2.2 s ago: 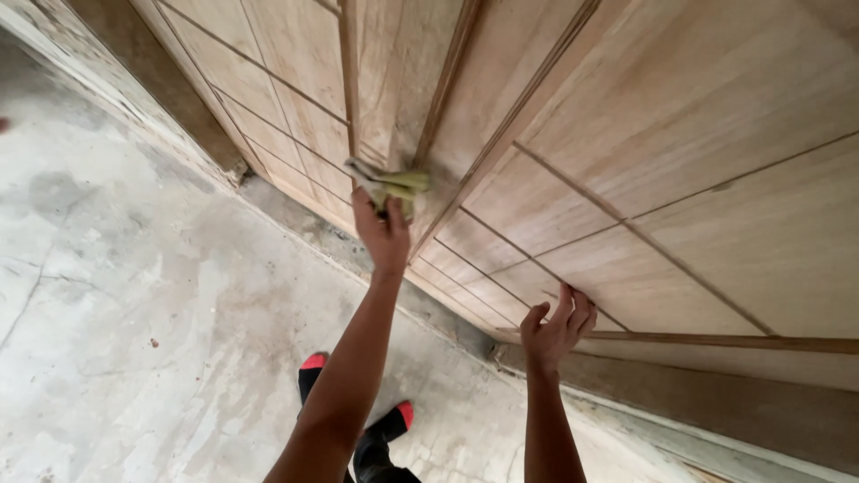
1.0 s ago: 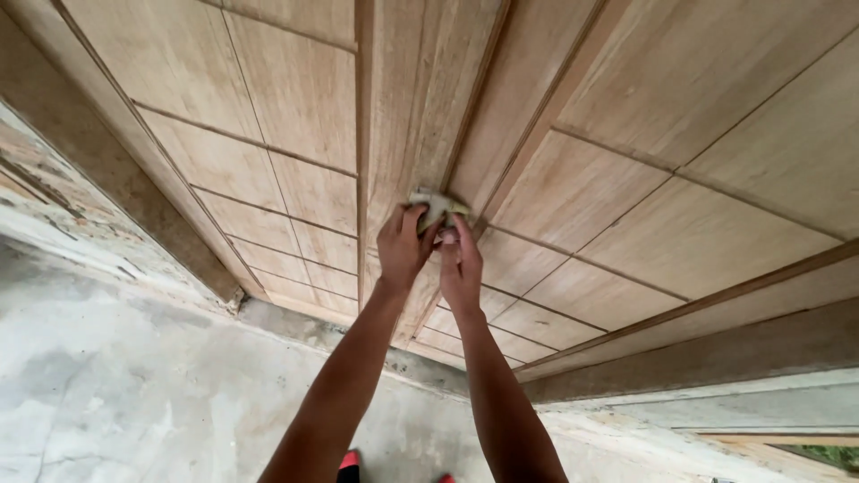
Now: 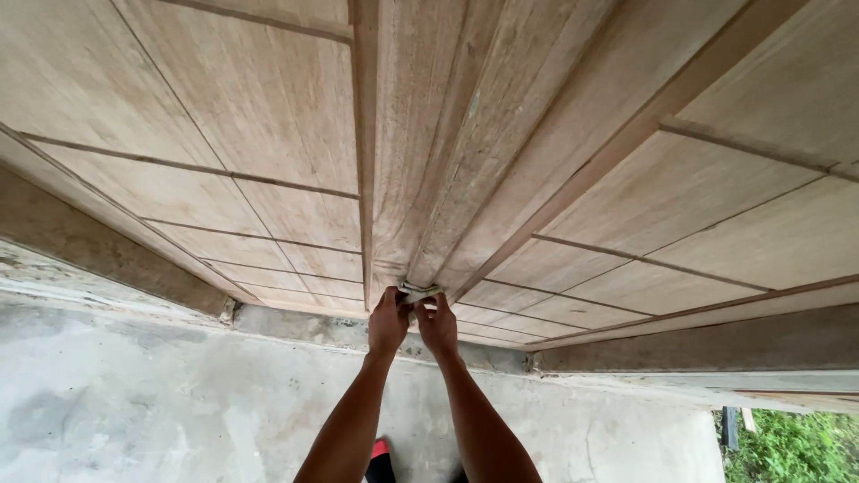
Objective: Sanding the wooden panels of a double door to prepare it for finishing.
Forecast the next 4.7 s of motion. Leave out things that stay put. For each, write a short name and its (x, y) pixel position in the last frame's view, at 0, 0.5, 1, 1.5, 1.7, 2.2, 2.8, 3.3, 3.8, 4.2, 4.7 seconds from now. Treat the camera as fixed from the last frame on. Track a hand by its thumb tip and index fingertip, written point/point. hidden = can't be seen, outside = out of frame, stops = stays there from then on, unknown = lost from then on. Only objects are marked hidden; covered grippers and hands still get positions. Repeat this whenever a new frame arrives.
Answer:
green-grey sanding cloth: (420, 293) (460, 239) (490, 218) (499, 174) (507, 158) (459, 188) (467, 127) (452, 169) (450, 177) outside (456, 75)
left hand: (409, 301)/(398, 290) (445, 256)/(433, 239) (470, 245)/(454, 216) (479, 223)/(470, 190) (468, 195)/(466, 167) (401, 144)/(425, 139) (370, 154)/(410, 143) (360, 159)/(404, 137) (365, 167)/(405, 143) (351, 164)/(404, 147) (355, 171)/(402, 150)
right hand: (415, 302)/(426, 297) (464, 257)/(472, 249) (491, 245)/(511, 221) (459, 235)/(505, 194) (455, 217)/(502, 171) (435, 209)/(458, 179) (439, 130)/(504, 91) (412, 186)/(455, 155) (410, 191)/(452, 164) (429, 6)/outside (422, 82)/(501, 24)

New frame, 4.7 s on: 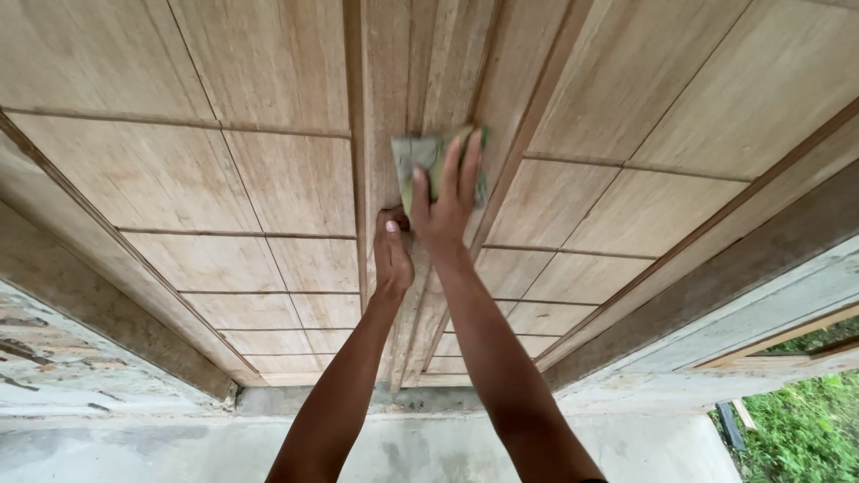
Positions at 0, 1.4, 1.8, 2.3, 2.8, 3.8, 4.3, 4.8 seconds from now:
green-grey sanding cloth: (439, 164) (498, 113) (485, 150) (471, 192) (459, 227) (476, 187) (483, 167) (474, 170)
left hand: (389, 223)/(409, 210) (427, 141)/(412, 115) (440, 148)/(413, 140) (436, 149)/(410, 138) stops
right hand: (421, 170)/(457, 139) (492, 131)/(503, 98) (472, 172)/(481, 139) (462, 208)/(464, 183) (450, 234)/(451, 213) (489, 176)/(506, 159) (492, 159)/(511, 139) (468, 173)/(480, 150)

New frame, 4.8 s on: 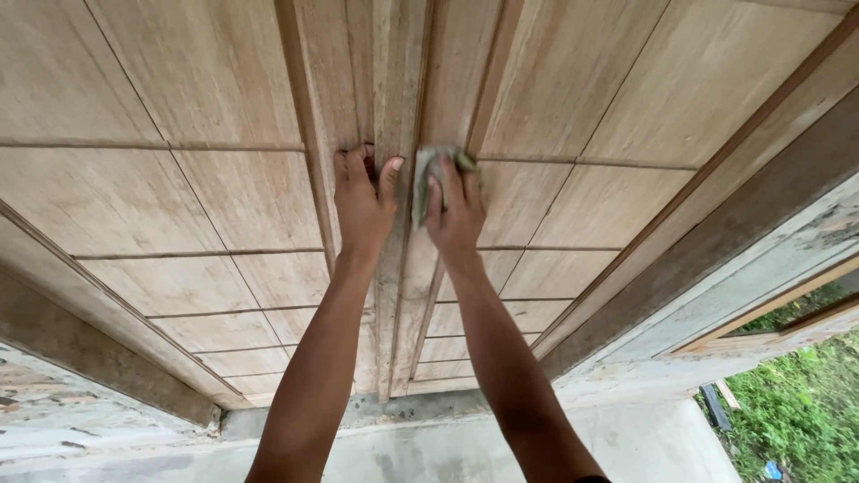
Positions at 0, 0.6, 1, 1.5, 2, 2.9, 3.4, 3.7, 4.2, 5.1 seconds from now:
green-grey sanding cloth: (440, 174) (551, 179) (550, 174) (443, 49) (449, 58) (389, 177) (385, 17) (393, 37) (389, 41) (397, 44)
left hand: (399, 160)/(373, 153) (406, 166)/(373, 152) (401, 127)/(348, 93) (379, 114)/(347, 100) (330, 101)/(355, 89) (305, 94)/(348, 83) (274, 37)/(318, 0) (274, 31)/(311, 0) (280, 33)/outside (296, 42)/outside
right hand: (436, 178)/(444, 154) (545, 187)/(555, 164) (542, 173)/(576, 156) (419, 80)/(429, 38) (447, 103)/(446, 53) (398, 207)/(365, 204) (392, 80)/(356, 46) (387, 99)/(344, 70) (390, 107)/(351, 79) (402, 107)/(370, 89)

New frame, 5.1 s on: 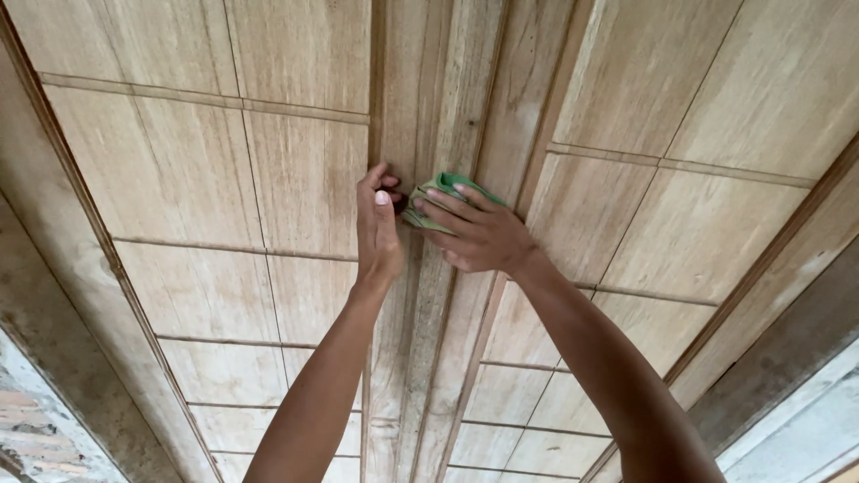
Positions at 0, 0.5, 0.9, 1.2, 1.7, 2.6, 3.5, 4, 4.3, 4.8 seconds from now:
green-grey sanding cloth: (444, 199) (460, 169) (495, 168) (513, 164) (578, 177) (571, 183) (675, 202) (724, 212) (690, 202) (589, 192)
left hand: (378, 195)/(385, 165) (391, 200)/(397, 171) (440, 223)/(430, 192) (455, 237)/(432, 201) (473, 236)/(427, 199) (473, 237)/(432, 200) (480, 237)/(443, 201) (471, 238)/(430, 202) (472, 238)/(427, 206) (484, 241)/(446, 209)
right hand: (443, 241)/(421, 226) (453, 203)/(436, 178) (471, 201)/(483, 162) (492, 204)/(497, 158) (558, 218)/(569, 167) (569, 210)/(559, 180) (673, 232)/(672, 194) (706, 243)/(729, 201) (662, 230)/(701, 190) (576, 218)/(591, 178)

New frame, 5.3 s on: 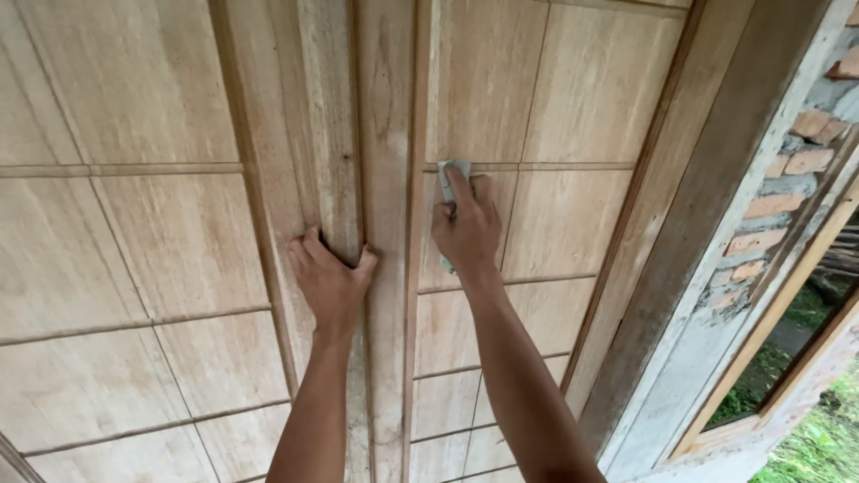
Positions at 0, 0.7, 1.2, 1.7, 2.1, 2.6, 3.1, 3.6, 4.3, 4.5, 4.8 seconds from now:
green-grey sanding cloth: (454, 182) (580, 190) (547, 191) (624, 199) (627, 195) (633, 200) (641, 198) (655, 207) (678, 186) (673, 195) (682, 209)
left hand: (365, 248)/(316, 226) (498, 221)/(497, 184) (509, 208)/(510, 182) (507, 211)/(510, 186) (516, 223)/(519, 194) (593, 229)/(598, 195) (598, 228)/(603, 195) (601, 228)/(607, 198) (599, 231)/(602, 205) (594, 237)/(598, 216) (637, 260)/(646, 237)
right hand: (451, 205)/(450, 167) (577, 212)/(578, 183) (547, 213)/(544, 183) (610, 215)/(629, 187) (622, 217)/(619, 203) (627, 225)/(633, 191) (637, 226)/(641, 193) (637, 229)/(655, 204) (654, 219)/(676, 185) (660, 220)/(674, 188) (681, 217)/(695, 194)

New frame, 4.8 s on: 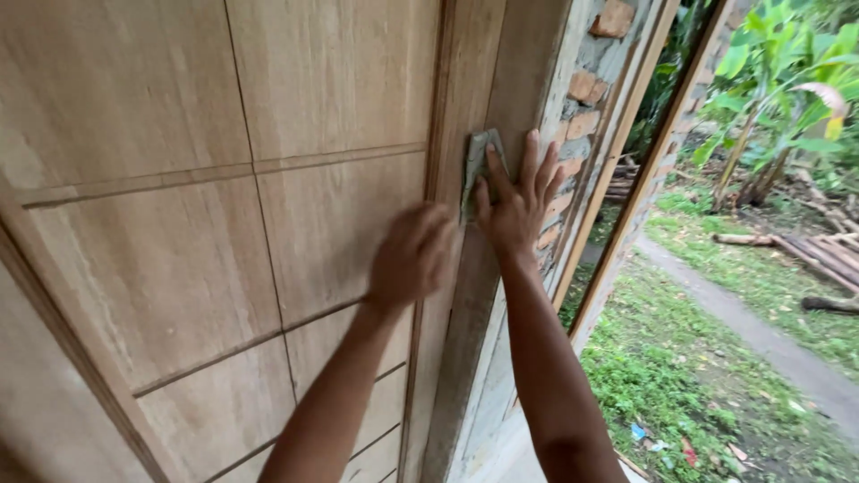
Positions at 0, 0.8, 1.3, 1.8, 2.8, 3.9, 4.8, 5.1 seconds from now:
green-grey sanding cloth: (481, 168) (535, 119) (525, 127) (511, 204) (511, 203) (451, 383) (431, 443) (425, 447)
left hand: (440, 242)/(445, 212) (545, 167)/(549, 125) (530, 172)/(536, 130) (526, 247)/(523, 211) (533, 242)/(515, 208) (458, 393)/(440, 374) (418, 420)/(413, 413) (392, 430)/(405, 428)
right hand: (482, 178)/(491, 148) (563, 191)/(568, 148) (559, 204)/(552, 165) (569, 194)/(558, 154) (546, 237)/(551, 196) (471, 412)/(462, 407) (444, 427)/(432, 426) (449, 422)/(440, 421)

